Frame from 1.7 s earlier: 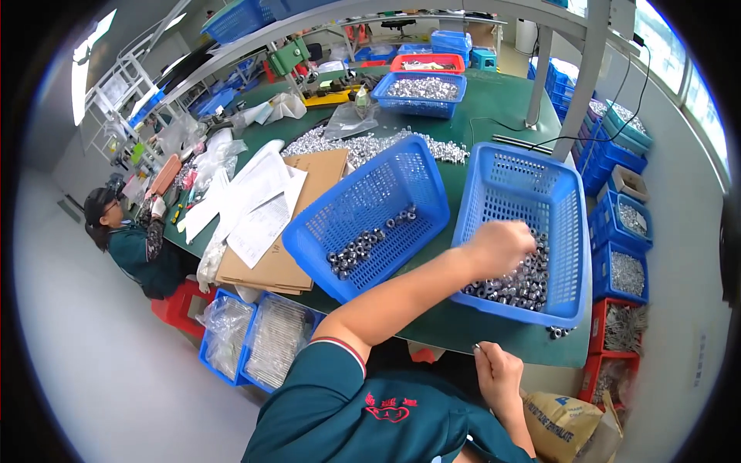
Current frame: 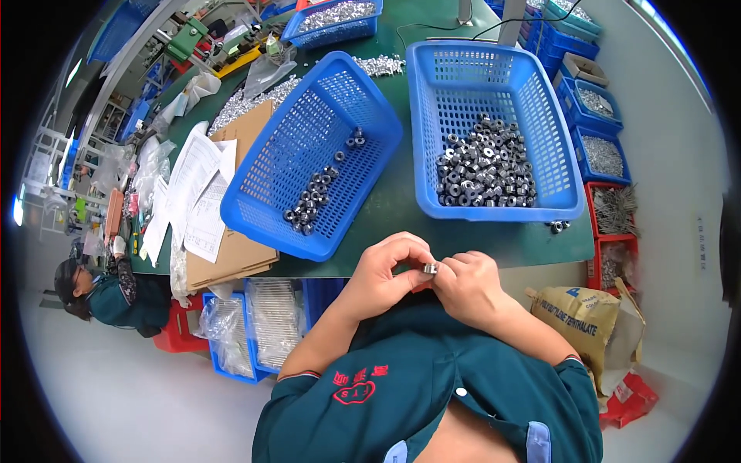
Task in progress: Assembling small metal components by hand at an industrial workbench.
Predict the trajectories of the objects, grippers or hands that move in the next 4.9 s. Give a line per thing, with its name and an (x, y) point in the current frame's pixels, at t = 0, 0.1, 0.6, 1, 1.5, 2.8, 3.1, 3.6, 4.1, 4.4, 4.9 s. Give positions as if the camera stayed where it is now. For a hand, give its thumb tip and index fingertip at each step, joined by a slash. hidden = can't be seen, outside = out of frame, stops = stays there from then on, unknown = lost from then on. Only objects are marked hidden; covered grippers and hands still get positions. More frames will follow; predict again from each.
thin metal gauge pin tool: hidden (435, 263) (435, 262) (487, 237) (479, 258) (427, 255) (426, 262) (433, 259) (460, 261) (477, 261) (471, 262)
round steel nut: (430, 269) (417, 257) (427, 263) (486, 152) hidden hidden hidden hidden hidden hidden hidden
round steel nut: (339, 155) (339, 155) (339, 155) (339, 155) (339, 155) (413, 248) (418, 262) (423, 260) hidden hidden hidden
left hand: (424, 274)/(424, 264) (416, 263)/(418, 256) (419, 264)/(428, 256) (480, 180)/(483, 179) (416, 122)/(418, 117) (408, 254)/(407, 224) (412, 268)/(415, 237) (417, 265)/(427, 231) (451, 253)/(486, 226) (495, 183)/(500, 180) (353, 136)/(357, 132)
right hand: (432, 274)/(439, 275) (440, 268)/(446, 268) (447, 269)/(449, 269) (486, 243)/(476, 253) (482, 261)/(474, 270) (432, 263)/(435, 262) (438, 267)/(442, 269) (437, 265)/(438, 268) (467, 261)/(470, 253) (477, 266)/(480, 265) (473, 267)/(476, 266)

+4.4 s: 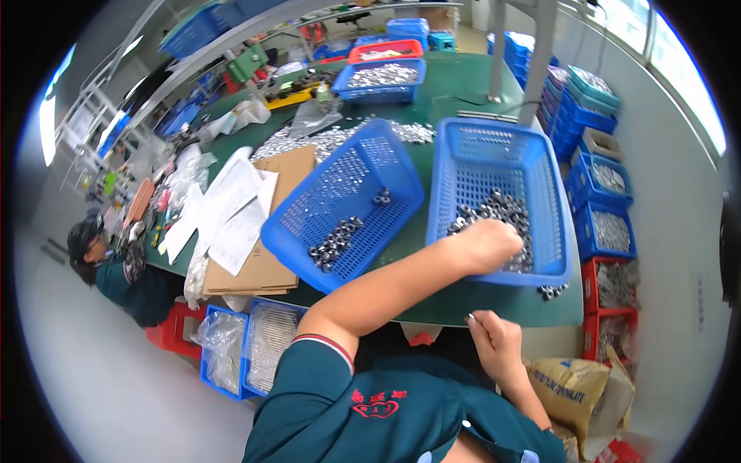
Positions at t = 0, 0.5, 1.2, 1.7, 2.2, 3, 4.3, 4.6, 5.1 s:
thin metal gauge pin tool: (471, 317) (467, 318) (454, 324) (440, 315) (428, 308) (425, 313) (468, 315) (469, 313) (462, 316)
round steel nut: hidden hidden (377, 210) (401, 273) (413, 298) (418, 312) hidden hidden hidden
left hand: (498, 251)/(503, 249) (382, 193)/(386, 190) (379, 223)/(378, 209) (394, 277)/(397, 264) (404, 299)/(412, 285) (415, 313)/(418, 301) (496, 249)/(506, 248) (427, 181)/(427, 176) (388, 206)/(382, 204)
right hand: (471, 321)/(474, 321) (468, 323)/(471, 322) (454, 329)/(458, 327) (442, 318)/(445, 319) (431, 314)/(438, 316) (428, 318)/(427, 327) (466, 320)/(470, 321) (468, 318)/(471, 319) (461, 320)/(464, 320)

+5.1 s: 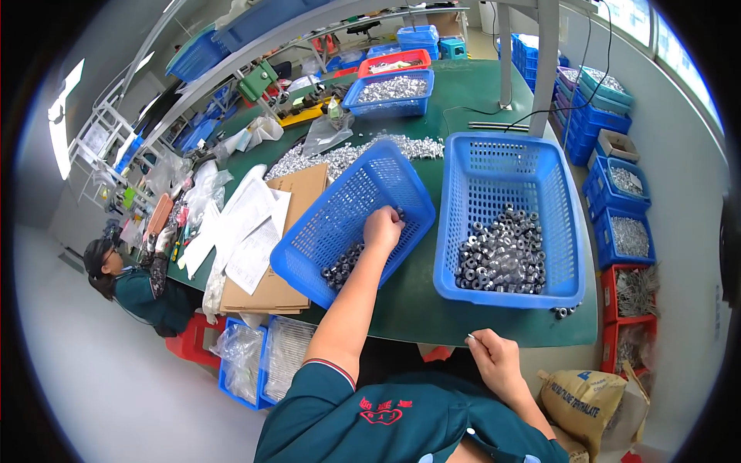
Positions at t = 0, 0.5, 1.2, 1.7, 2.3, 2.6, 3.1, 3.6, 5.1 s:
thin metal gauge pin tool: (471, 337) (452, 331) (429, 334) (432, 329) (441, 325) (438, 328) (435, 324) (497, 305) (467, 333)
round steel nut: hidden (411, 291) (422, 333) (423, 326) (412, 315) (410, 311) (428, 319) (484, 257) hidden
round steel nut: hidden (399, 215) (399, 215) (399, 215) (399, 215) (399, 215) (399, 215) (399, 215) (378, 254)
left hand: (401, 224)/(394, 221) (407, 298)/(408, 282) (416, 332)/(422, 319) (420, 328)/(425, 316) (412, 317)/(415, 303) (402, 312)/(405, 301) (424, 321)/(423, 310) (478, 269)/(479, 255) (381, 258)/(378, 245)
right hand: (470, 341)/(473, 341) (453, 335)/(456, 333) (435, 340)/(442, 341) (436, 336)/(443, 337) (445, 331)/(450, 331) (440, 332)/(448, 336) (437, 331)/(444, 334) (498, 308)/(489, 321) (468, 335)/(462, 345)

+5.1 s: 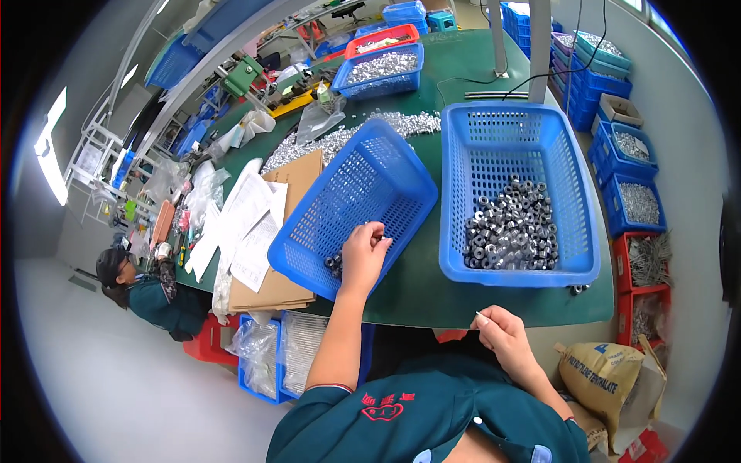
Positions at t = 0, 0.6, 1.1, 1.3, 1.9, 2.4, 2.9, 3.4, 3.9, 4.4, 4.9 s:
thin metal gauge pin tool: (479, 315) (446, 319) (431, 321) (433, 318) (440, 323) (486, 297) (501, 315) (490, 316) (461, 319) (444, 320) (453, 323)
round steel nut: (381, 237) (408, 305) (421, 317) (423, 314) (430, 323) (478, 297) hidden hidden hidden hidden hidden
round steel nut: hidden (378, 228) (378, 228) (378, 228) (378, 228) (378, 228) (378, 228) (382, 228) (404, 279) (437, 320) (443, 324)
left hand: (386, 241)/(381, 227) (403, 310)/(408, 292) (417, 320)/(419, 303) (421, 320)/(421, 303) (425, 323)/(433, 298) (470, 292)/(494, 276) (492, 208)/(505, 203) (383, 231)/(381, 227) (403, 284)/(405, 269) (431, 321)/(439, 309) (437, 324)/(449, 296)
right hand: (481, 317)/(474, 327) (447, 323)/(449, 327) (432, 328)/(440, 331) (439, 323)/(447, 328) (441, 327)/(444, 335) (490, 303)/(492, 298) (500, 320)/(503, 320) (489, 321)/(493, 321) (462, 325)/(466, 324) (455, 326)/(459, 329) (456, 328)/(460, 332)

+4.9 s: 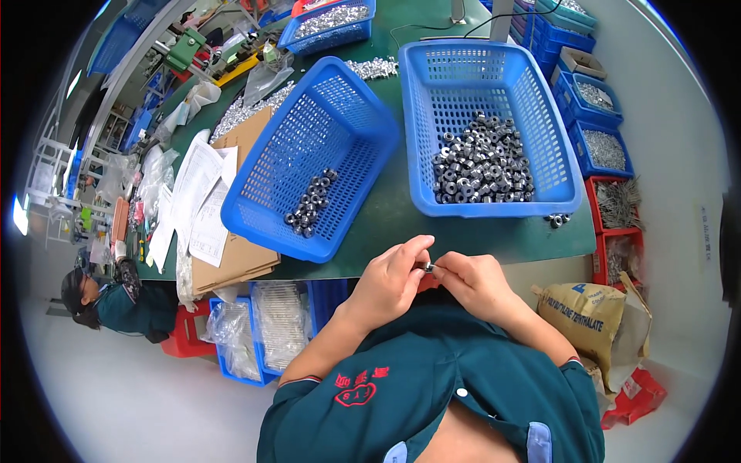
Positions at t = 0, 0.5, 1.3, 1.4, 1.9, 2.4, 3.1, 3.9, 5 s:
thin metal gauge pin tool: (434, 266) (483, 232) (466, 259) (463, 261) (462, 265) (435, 264) (422, 278) (438, 271) (442, 268)
round steel nut: hidden hidden hidden hidden (359, 172) (398, 246) (412, 275) stops
left hand: (417, 270)/(427, 237) (461, 220)/(482, 199) (332, 174)/(328, 170) (331, 178)/(329, 173) (360, 178)/(359, 167) (398, 259)/(392, 238) (411, 286)/(415, 269) (406, 282)/(410, 270) (409, 275)/(414, 265)
right hand: (438, 271)/(443, 275) (484, 244)/(485, 235) (469, 265)/(471, 263) (466, 264)/(468, 263) (465, 269)/(468, 267) (438, 269)/(443, 266) (431, 281)/(441, 284) (423, 281)/(424, 277) (430, 275)/(424, 272)

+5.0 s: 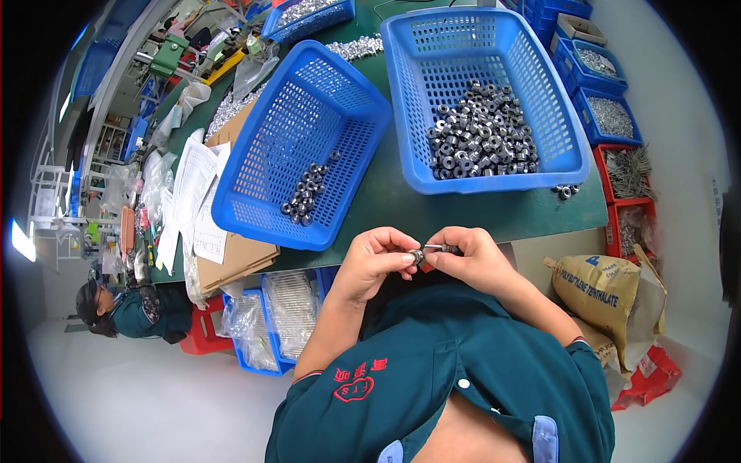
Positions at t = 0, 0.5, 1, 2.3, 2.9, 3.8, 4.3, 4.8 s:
thin metal gauge pin tool: (443, 248) (438, 252) (438, 250) (420, 252) (413, 246) (468, 221) (471, 235) (458, 241)
round steel nut: (417, 257) (417, 256) (418, 257) (412, 251) (398, 238) hidden hidden hidden
left hand: (409, 257)/(414, 246) (413, 255)/(415, 245) (413, 260)/(416, 248) (407, 253)/(412, 239) (388, 242)/(392, 226) (449, 157)/(455, 149) (364, 125)/(366, 118) (341, 155)/(340, 155)
right hand: (431, 256)/(426, 252) (432, 256)/(432, 249) (432, 261)/(429, 254) (426, 254)/(427, 258) (420, 250)/(424, 252) (469, 226)/(463, 236) (471, 239)/(466, 250) (461, 246)/(456, 254)

